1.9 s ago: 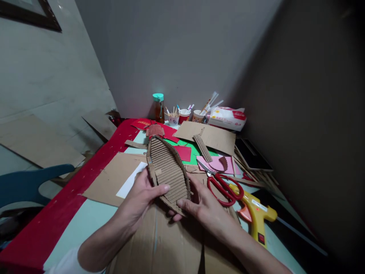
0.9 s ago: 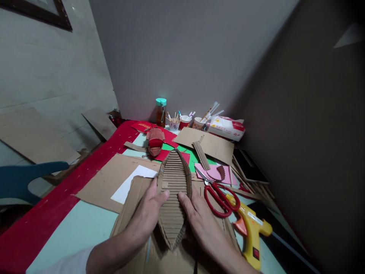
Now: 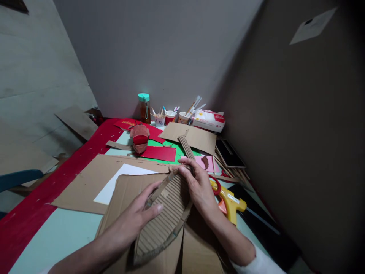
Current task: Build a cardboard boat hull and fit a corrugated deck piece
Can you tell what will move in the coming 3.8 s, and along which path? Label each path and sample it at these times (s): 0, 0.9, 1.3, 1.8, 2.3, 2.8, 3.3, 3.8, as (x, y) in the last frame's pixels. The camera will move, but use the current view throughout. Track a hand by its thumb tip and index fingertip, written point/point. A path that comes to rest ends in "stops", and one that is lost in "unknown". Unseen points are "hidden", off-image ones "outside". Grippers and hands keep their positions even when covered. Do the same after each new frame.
cardboard boat hull with corrugated deck: (165, 213) (168, 194) (156, 199) (144, 200) (139, 208) (140, 207) (142, 202) (145, 205)
left hand: (166, 203)/(163, 182) (158, 201)/(155, 186) (140, 203)/(149, 187) (130, 181)/(136, 175) (138, 165)/(140, 167) (139, 168)/(140, 173) (140, 166)/(144, 171) (138, 164)/(145, 169)
right hand: (181, 164)/(177, 162) (194, 159)/(187, 157) (178, 173)/(172, 167) (166, 199)/(157, 183) (143, 227)/(146, 211) (161, 165)/(161, 162) (146, 143)/(149, 142) (143, 142)/(147, 141)

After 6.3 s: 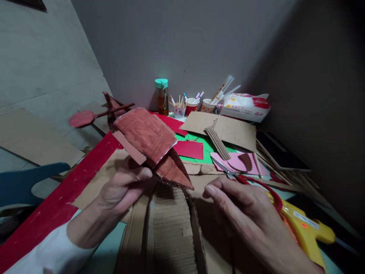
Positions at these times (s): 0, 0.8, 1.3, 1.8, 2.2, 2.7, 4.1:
cardboard boat hull with corrugated deck: (172, 232) (185, 254) (216, 225) (229, 196) (221, 203) (206, 207) (203, 196)
red-brown model boat with canopy: (145, 141) (139, 132) (136, 135) (139, 140) (138, 141) (147, 141) (144, 155)
left hand: (154, 172)/(146, 158) (148, 149)/(142, 129) (138, 143)/(140, 134) (146, 147)/(148, 141) (151, 153)/(153, 140) (142, 155)/(151, 137) (139, 151)/(151, 147)
right hand: (209, 187)/(221, 214) (193, 211)/(187, 208) (207, 197)/(205, 204) (207, 176)/(204, 168) (223, 172)/(211, 173) (212, 173)/(205, 171) (213, 172)/(206, 172)

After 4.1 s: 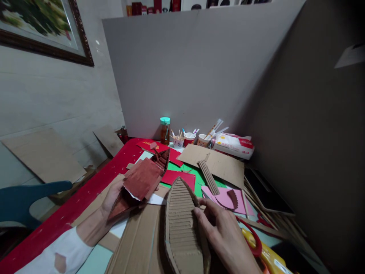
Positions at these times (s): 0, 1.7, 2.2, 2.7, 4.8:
cardboard boat hull with corrugated deck: (184, 228) hidden hidden hidden (182, 219)
red-brown model boat with canopy: (141, 183) hidden (147, 159) (147, 159) hidden

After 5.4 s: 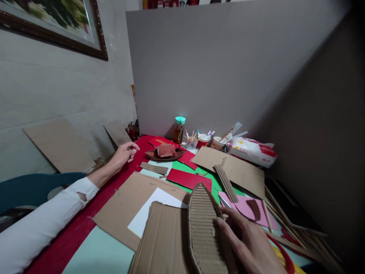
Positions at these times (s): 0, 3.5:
cardboard boat hull with corrugated deck: (205, 230) (193, 247)
left hand: (140, 146)/(140, 147) (185, 218)/(186, 212)
right hand: (220, 218)/(215, 214) (218, 219)/(211, 222)

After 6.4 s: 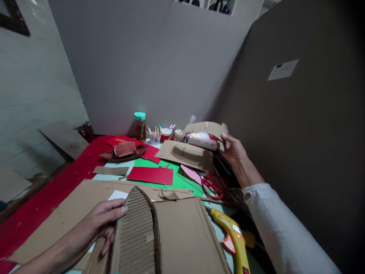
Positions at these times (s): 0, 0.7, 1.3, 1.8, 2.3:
cardboard boat hull with corrugated deck: (138, 234) (137, 236) (83, 228) (81, 213) (89, 209)
corrugated cardboard strip: (205, 128) (196, 149) (192, 154) stops
large creased cardboard sheet: (177, 240) (177, 240) (161, 260) (152, 268) (147, 273)
left hand: (132, 208)/(133, 212) (129, 205)/(129, 214) (100, 181)/(104, 186) (92, 177)/(97, 181) (96, 178)/(99, 180)
right hand: (215, 135)/(216, 135) (210, 154)/(212, 145) (185, 215)/(183, 197) (187, 218)/(187, 207) (177, 228)/(179, 213)

